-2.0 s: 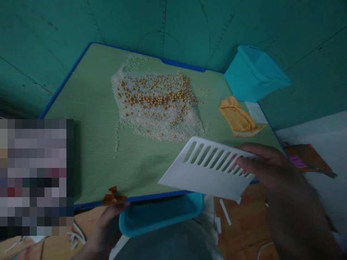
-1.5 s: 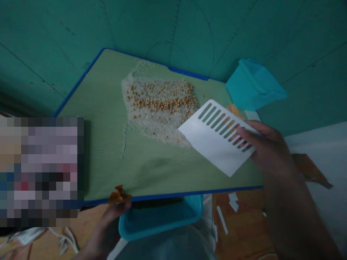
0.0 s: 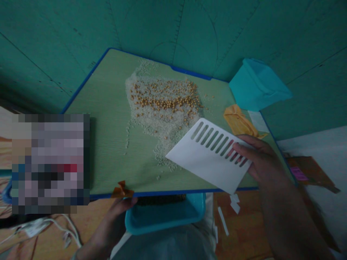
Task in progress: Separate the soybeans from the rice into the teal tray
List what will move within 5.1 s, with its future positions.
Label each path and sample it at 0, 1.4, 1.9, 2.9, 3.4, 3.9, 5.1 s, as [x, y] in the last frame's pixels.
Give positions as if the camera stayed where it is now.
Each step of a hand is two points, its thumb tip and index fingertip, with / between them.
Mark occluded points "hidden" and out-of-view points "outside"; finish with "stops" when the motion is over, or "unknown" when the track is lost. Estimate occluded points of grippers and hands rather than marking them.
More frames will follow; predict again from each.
white slotted plastic scraper: [211, 155] [201, 159] [200, 163] [196, 176] [186, 176] [173, 178] [183, 134]
right hand: [229, 144]/[230, 142] [217, 147]/[217, 146] [216, 150]/[216, 150] [214, 160]/[215, 161] unknown

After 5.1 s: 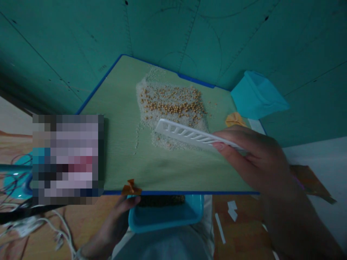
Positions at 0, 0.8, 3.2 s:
white slotted plastic scraper: [192, 137] [189, 155] [189, 188]
left hand: [139, 195]/[142, 190] [138, 196]/[142, 189] [132, 195]/[134, 194]
right hand: [215, 147]/[206, 145] [216, 165]/[206, 161] [226, 201]/[213, 195]

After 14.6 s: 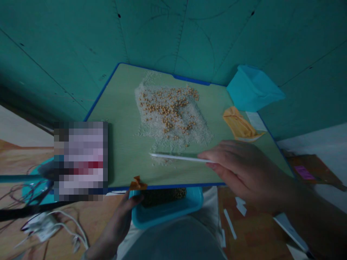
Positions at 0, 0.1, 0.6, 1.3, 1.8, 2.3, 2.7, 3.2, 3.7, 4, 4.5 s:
white slotted plastic scraper: [182, 157] [182, 164] [187, 148] [188, 150] [185, 154] [180, 165] [181, 173] [185, 165] [182, 172] [182, 175] [183, 175]
right hand: [214, 163]/[201, 167] [217, 168]/[202, 173] [214, 156]/[202, 153] [214, 157]/[203, 154] [207, 156]/[198, 156] [208, 168]/[196, 167] [212, 176]/[201, 177] [214, 170]/[203, 170] [212, 173]/[202, 176] [211, 175]/[202, 177] [212, 177]/[203, 177]

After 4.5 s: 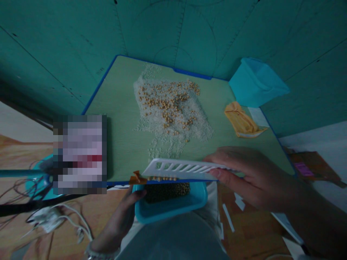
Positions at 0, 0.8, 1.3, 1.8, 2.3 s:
white slotted plastic scraper: [183, 170] [185, 172] [185, 172] [186, 173] [184, 177]
right hand: [212, 171]/[203, 171] [217, 173]/[207, 175] [218, 175]/[208, 177] [218, 177]/[207, 177] [218, 182]/[207, 183]

